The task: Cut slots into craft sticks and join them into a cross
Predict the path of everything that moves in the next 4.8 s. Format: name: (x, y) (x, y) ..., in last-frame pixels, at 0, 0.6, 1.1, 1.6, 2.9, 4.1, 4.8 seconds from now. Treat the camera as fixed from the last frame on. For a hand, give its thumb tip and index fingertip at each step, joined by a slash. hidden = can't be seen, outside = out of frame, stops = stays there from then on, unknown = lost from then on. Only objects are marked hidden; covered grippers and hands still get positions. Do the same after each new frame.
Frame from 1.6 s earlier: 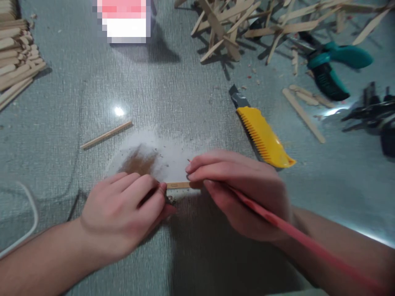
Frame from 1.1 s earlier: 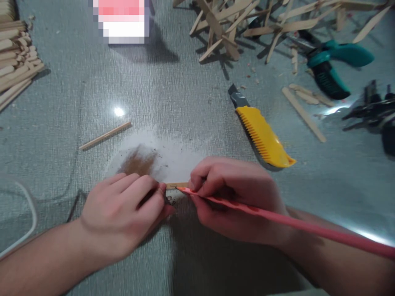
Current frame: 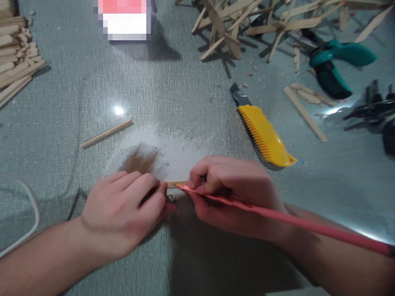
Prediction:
pink pencil: (272, 215) (272, 213) (271, 213) (269, 212) (270, 210) (269, 208) (268, 203)

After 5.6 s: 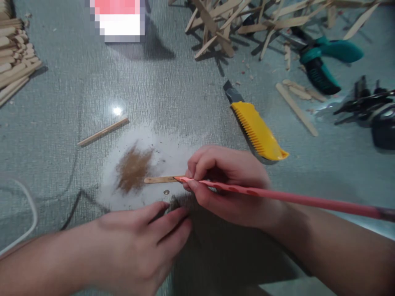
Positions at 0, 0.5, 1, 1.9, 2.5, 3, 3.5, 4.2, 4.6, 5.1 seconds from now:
pink pencil: (265, 194) (267, 193) (265, 191) (264, 196) (265, 199) (262, 200) (261, 200) (262, 201) (261, 201) (258, 198)
clear triangular ruler: (168, 210) (174, 218) (164, 175) (161, 169) (161, 165) stops
left hand: (171, 254)/(180, 241) (158, 284)/(190, 258) (161, 215)/(170, 212) (169, 194)/(167, 177) (169, 190)/(170, 173) (169, 191)/(170, 174) (170, 190)/(169, 174) (170, 189)/(170, 174) (168, 189)/(168, 172) (168, 190)/(168, 171)

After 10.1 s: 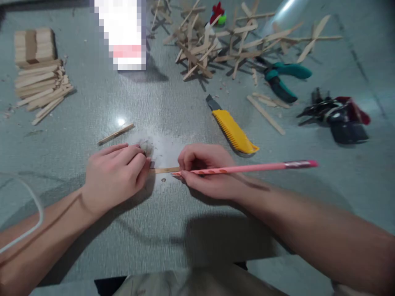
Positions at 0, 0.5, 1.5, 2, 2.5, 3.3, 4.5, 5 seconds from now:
pink pencil: (241, 169) (205, 171) (147, 131) (163, 117) stops
yellow utility knife: (231, 128) (231, 128) (231, 128) (214, 121) (221, 116) (233, 108) hidden (237, 137)
clear triangular ruler: (146, 152) (137, 152) hidden hidden hidden hidden (141, 154) (141, 163)
left hand: (146, 161)/(142, 166) (148, 147)/(145, 133) (134, 140)/(126, 127) (133, 142)/(125, 130) (129, 152)/(122, 140) unknown
right hand: (181, 173)/(191, 176) (171, 148)/(172, 146) (162, 138)/(163, 123) (195, 119)/(202, 103) unknown

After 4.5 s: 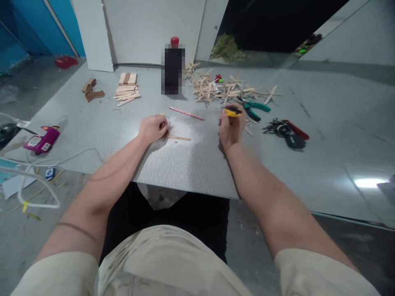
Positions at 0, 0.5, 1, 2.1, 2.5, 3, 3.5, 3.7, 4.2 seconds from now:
yellow utility knife: hidden (218, 113) (212, 119) (220, 108) (215, 120) stops
slotted craft stick: (159, 114) (159, 114) (159, 114) (159, 114) (159, 114) (159, 114) (158, 116) (159, 118) (175, 113)
left hand: (171, 127)/(168, 120) (166, 124)/(167, 128) (176, 141)/(178, 143) (182, 140)/(181, 132) (183, 136)/(182, 131) (181, 132)/(180, 126) (153, 117)/(152, 124) (153, 119)/(152, 124) (166, 114)/(168, 117)

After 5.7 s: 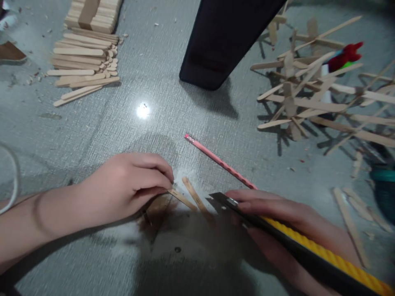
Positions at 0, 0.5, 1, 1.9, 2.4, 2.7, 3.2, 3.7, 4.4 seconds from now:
yellow utility knife: (299, 247) (276, 254) (253, 261) (247, 261) (247, 262) (265, 265) hidden hidden outside
slotted craft stick: (180, 197) (183, 194) (181, 193) (180, 193) (180, 193) (181, 191) (183, 165) (187, 171) (189, 173)
left hand: (167, 182)/(171, 196) (165, 181)/(173, 197) (168, 180)/(172, 198) (165, 180)/(171, 199) (166, 181)/(169, 200) (163, 181)/(171, 197) (172, 183)/(162, 185) (177, 206)/(164, 182) (174, 219)/(160, 189)

